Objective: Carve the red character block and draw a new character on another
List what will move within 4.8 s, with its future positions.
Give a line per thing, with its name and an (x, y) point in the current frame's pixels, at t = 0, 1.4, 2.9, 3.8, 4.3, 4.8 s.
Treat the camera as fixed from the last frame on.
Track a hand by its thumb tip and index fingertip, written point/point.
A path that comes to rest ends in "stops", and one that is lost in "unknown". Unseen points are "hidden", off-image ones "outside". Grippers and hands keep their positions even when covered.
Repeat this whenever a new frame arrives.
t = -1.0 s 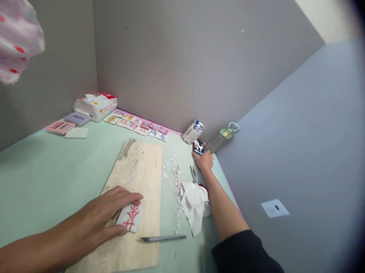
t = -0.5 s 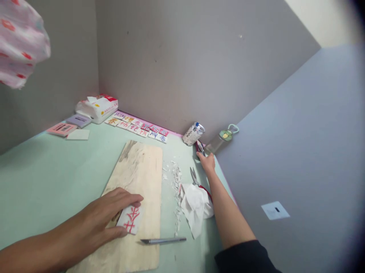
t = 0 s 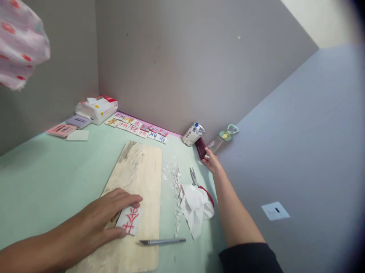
silver craft knife: (163, 241) (163, 241) (159, 245) (156, 214) (151, 216) (146, 225)
maroon smartphone: hidden (198, 146) (204, 152) stops

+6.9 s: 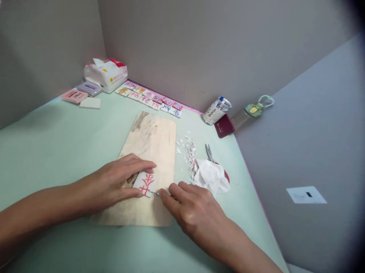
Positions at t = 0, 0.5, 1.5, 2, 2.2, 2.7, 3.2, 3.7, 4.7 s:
silver craft knife: (159, 193) (158, 193) (159, 200) (156, 198) (154, 197) (153, 196) (155, 197) (159, 195) (159, 192)
left hand: (140, 188)/(154, 168) (140, 189)/(154, 168) (144, 192)/(157, 173) stops
right hand: (170, 199)/(165, 202) (169, 197)/(165, 200) (171, 211)/(162, 213) (169, 210)/(165, 218) (170, 208)/(165, 218) (172, 208)/(166, 219) (177, 209)/(166, 215) (173, 202)/(161, 200) (174, 198)/(165, 199)

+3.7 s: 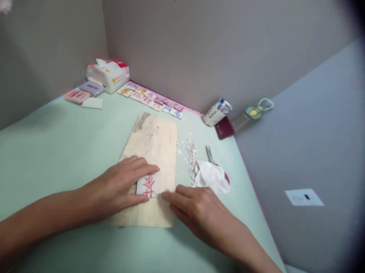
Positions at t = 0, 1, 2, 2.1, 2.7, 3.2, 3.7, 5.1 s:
silver craft knife: (161, 196) (161, 193) (161, 194) (161, 194) (161, 198) (163, 196) (173, 190) (166, 188)
left hand: (147, 191)/(159, 174) (146, 191)/(159, 174) (146, 192)/(158, 174) (146, 191)/(158, 174) (141, 194)/(158, 174) (140, 192)/(158, 173) (140, 191)/(157, 173) (142, 189)/(162, 181)
right hand: (174, 204)/(163, 201) (176, 199)/(167, 200) (175, 197)/(165, 200) (175, 197)/(165, 199) (174, 201)/(159, 199) (175, 198)/(162, 196) (175, 189)/(170, 190) (179, 185)/(167, 187)

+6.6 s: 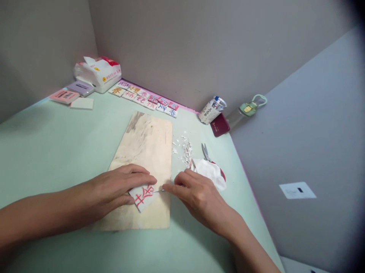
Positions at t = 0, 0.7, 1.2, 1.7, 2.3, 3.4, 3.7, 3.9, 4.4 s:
silver craft knife: (162, 190) (163, 193) (164, 193) (163, 195) (162, 195) (164, 198) (165, 198) (165, 197) (168, 185)
left hand: (134, 195)/(156, 185) (133, 196)/(155, 184) (135, 196)/(155, 183) (136, 198)/(154, 182) (136, 198)/(154, 182) (137, 205)/(154, 178) (138, 205)/(155, 177) (139, 205)/(156, 177) (134, 207)/(155, 176)
right hand: (178, 185)/(165, 188) (178, 188)/(164, 192) (178, 192)/(168, 194) (182, 198)/(169, 198) (178, 200)/(168, 200) (177, 215)/(164, 197) (177, 215)/(165, 196) (177, 214)/(164, 196) (187, 193)/(172, 186)

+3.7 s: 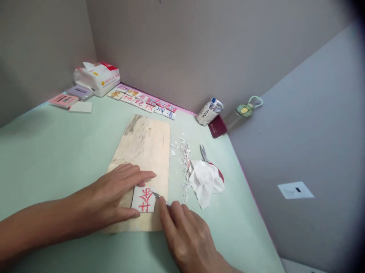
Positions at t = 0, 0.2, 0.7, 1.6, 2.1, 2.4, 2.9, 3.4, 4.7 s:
white block with red character: (144, 199) (144, 199) (142, 202) (142, 199) (142, 198) (142, 198) (142, 198) (142, 197) (143, 189)
silver craft knife: (162, 199) (162, 199) (165, 187) (162, 195) (164, 188) (161, 193) (165, 181) (172, 196) (176, 191)
left hand: (136, 207)/(153, 179) (136, 207)/(153, 179) (131, 210)/(153, 178) (133, 205)/(152, 177) (134, 204)/(153, 176) (133, 204)/(152, 176) (133, 204)/(153, 176) (140, 205)/(152, 173) (131, 193)/(150, 169)
right hand: (173, 216)/(162, 198) (174, 215)/(161, 197) (184, 195)/(169, 187) (179, 202)/(164, 197) (177, 195)/(165, 192) (176, 202)/(162, 197) (177, 188)/(166, 187) (174, 195)/(165, 191) (179, 190)/(170, 188)

